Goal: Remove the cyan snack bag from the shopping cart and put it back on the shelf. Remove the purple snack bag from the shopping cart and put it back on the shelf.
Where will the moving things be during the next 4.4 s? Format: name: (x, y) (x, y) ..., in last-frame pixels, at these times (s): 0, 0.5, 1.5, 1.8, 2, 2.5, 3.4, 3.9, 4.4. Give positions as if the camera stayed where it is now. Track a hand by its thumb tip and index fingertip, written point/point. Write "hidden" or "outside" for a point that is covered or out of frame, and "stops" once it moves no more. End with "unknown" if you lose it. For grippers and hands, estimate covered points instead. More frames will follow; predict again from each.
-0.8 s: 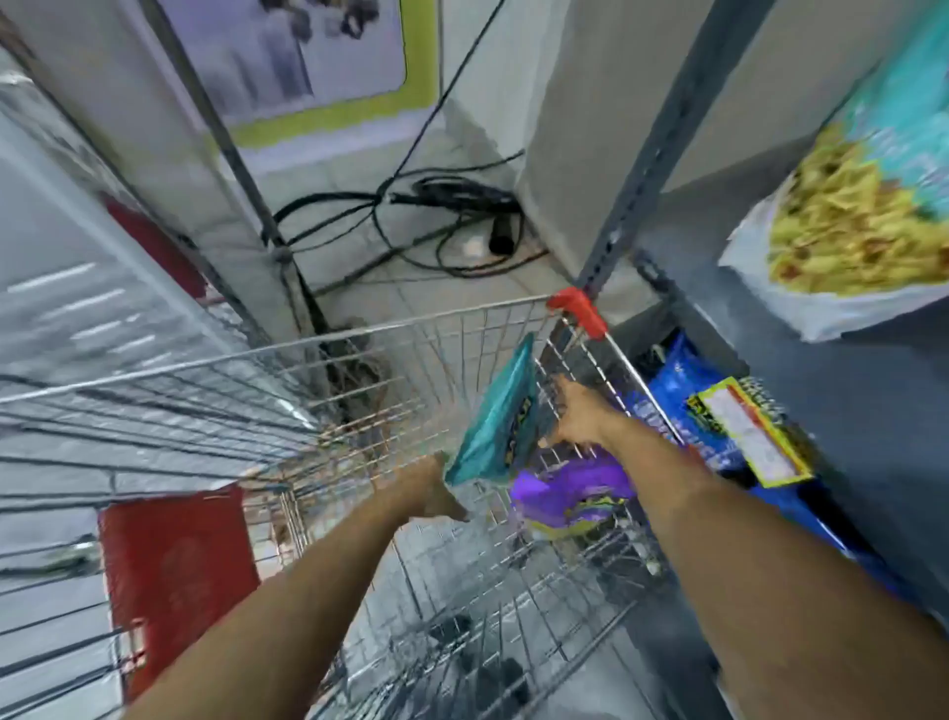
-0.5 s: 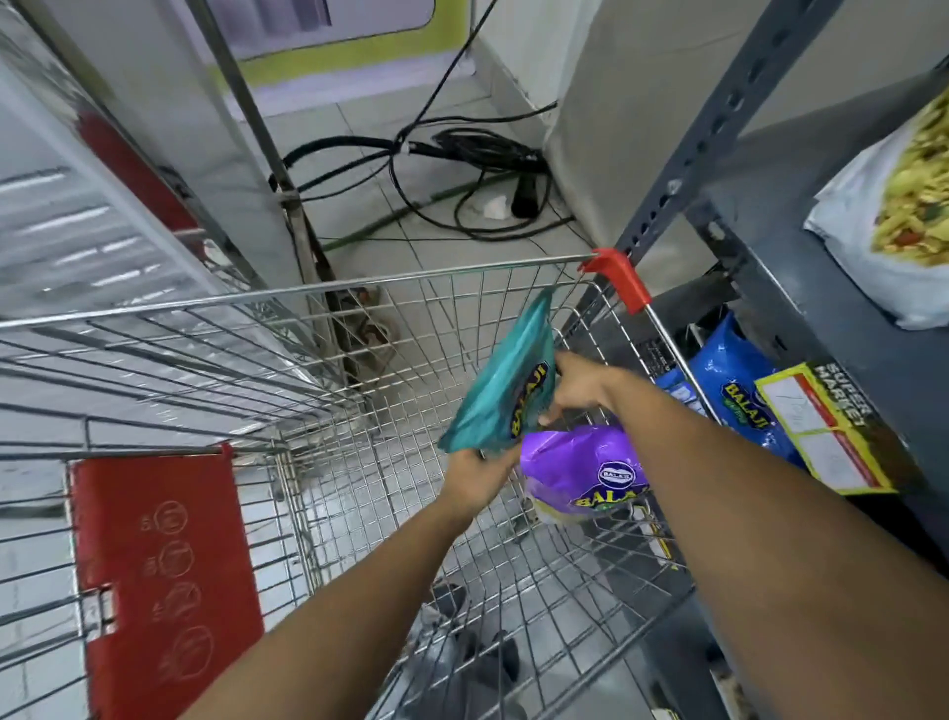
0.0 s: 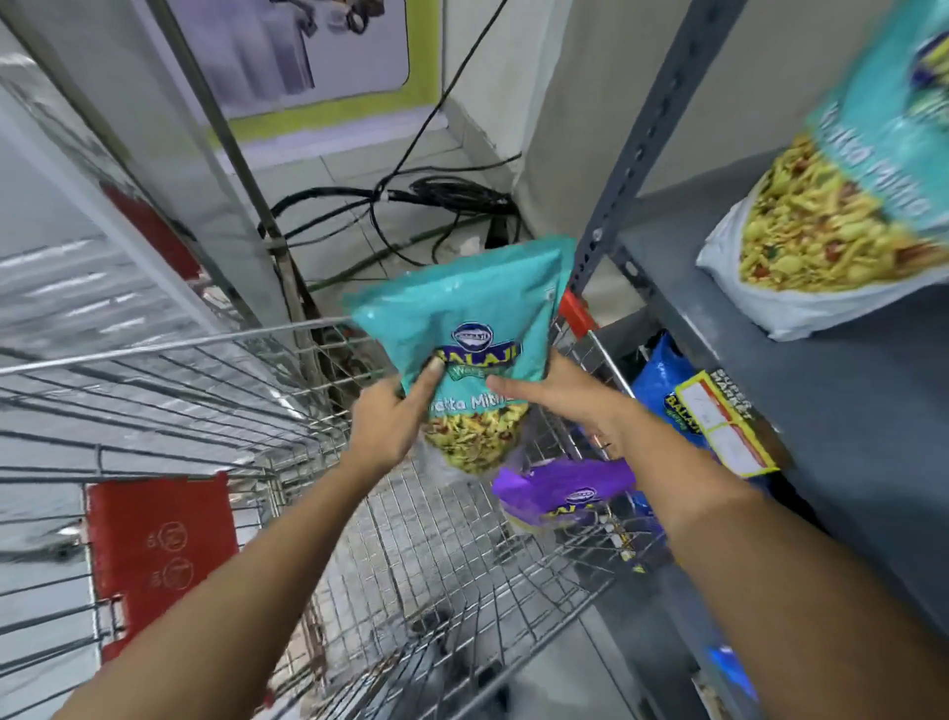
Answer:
cyan Balaji snack bag: (472, 361) outside outside outside stops
purple Aloo Sev snack bag: (564, 490) (564, 490) (564, 490) (564, 490) (564, 490) (539, 470) outside outside outside
left hand: (441, 360)/(427, 413) (933, 296)/(779, 361) outside (618, 411)/(655, 400) (531, 486)/(544, 430) (531, 494)/(526, 479) outside unknown
right hand: (481, 380)/(493, 353) outside/(946, 343) outside (807, 475)/(854, 466) (597, 519)/(593, 421) (545, 463)/(573, 453) outside unknown

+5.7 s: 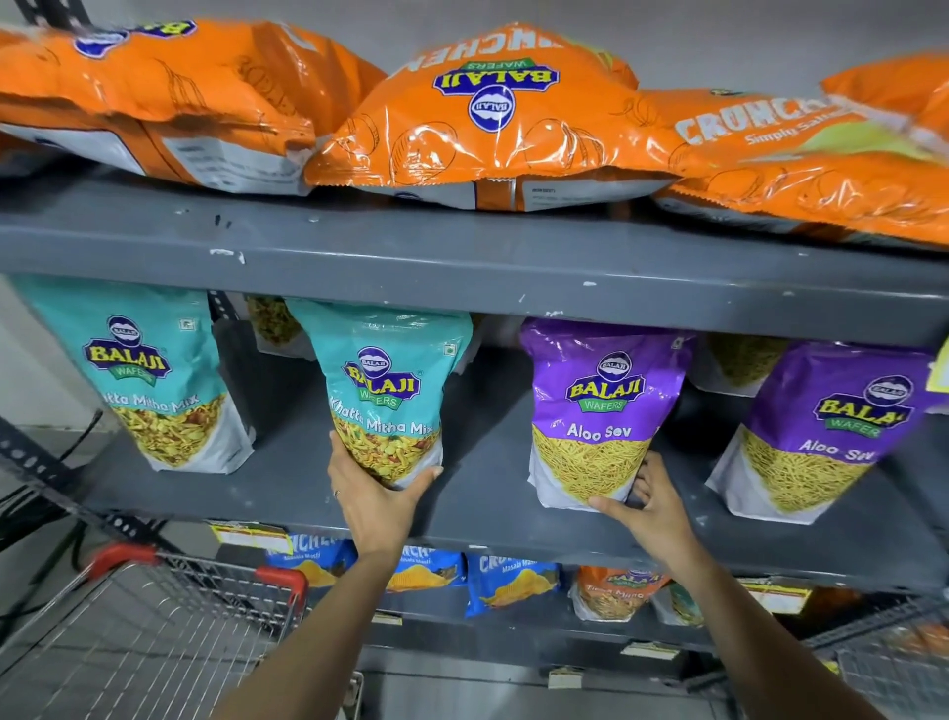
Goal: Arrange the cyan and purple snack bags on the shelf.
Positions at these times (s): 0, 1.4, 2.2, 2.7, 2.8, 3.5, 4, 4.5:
purple Aloo Sev snack bag: (830, 430) (830, 430) (836, 432) (837, 431) (714, 484) stops
left hand: (438, 467)/(339, 428) (527, 322)/(533, 320) (591, 506)/(552, 444) (585, 507)/(531, 437) (567, 511)/(517, 448) (215, 478)/(91, 470) (232, 450)/(147, 441) (230, 469)/(112, 472)
right hand: (590, 507)/(620, 460) (679, 345)/(672, 350) (725, 493)/(875, 487) (740, 500)/(884, 489) (755, 503)/(886, 506) (367, 503)/(418, 443) (397, 484)/(426, 445) (396, 488)/(434, 431)

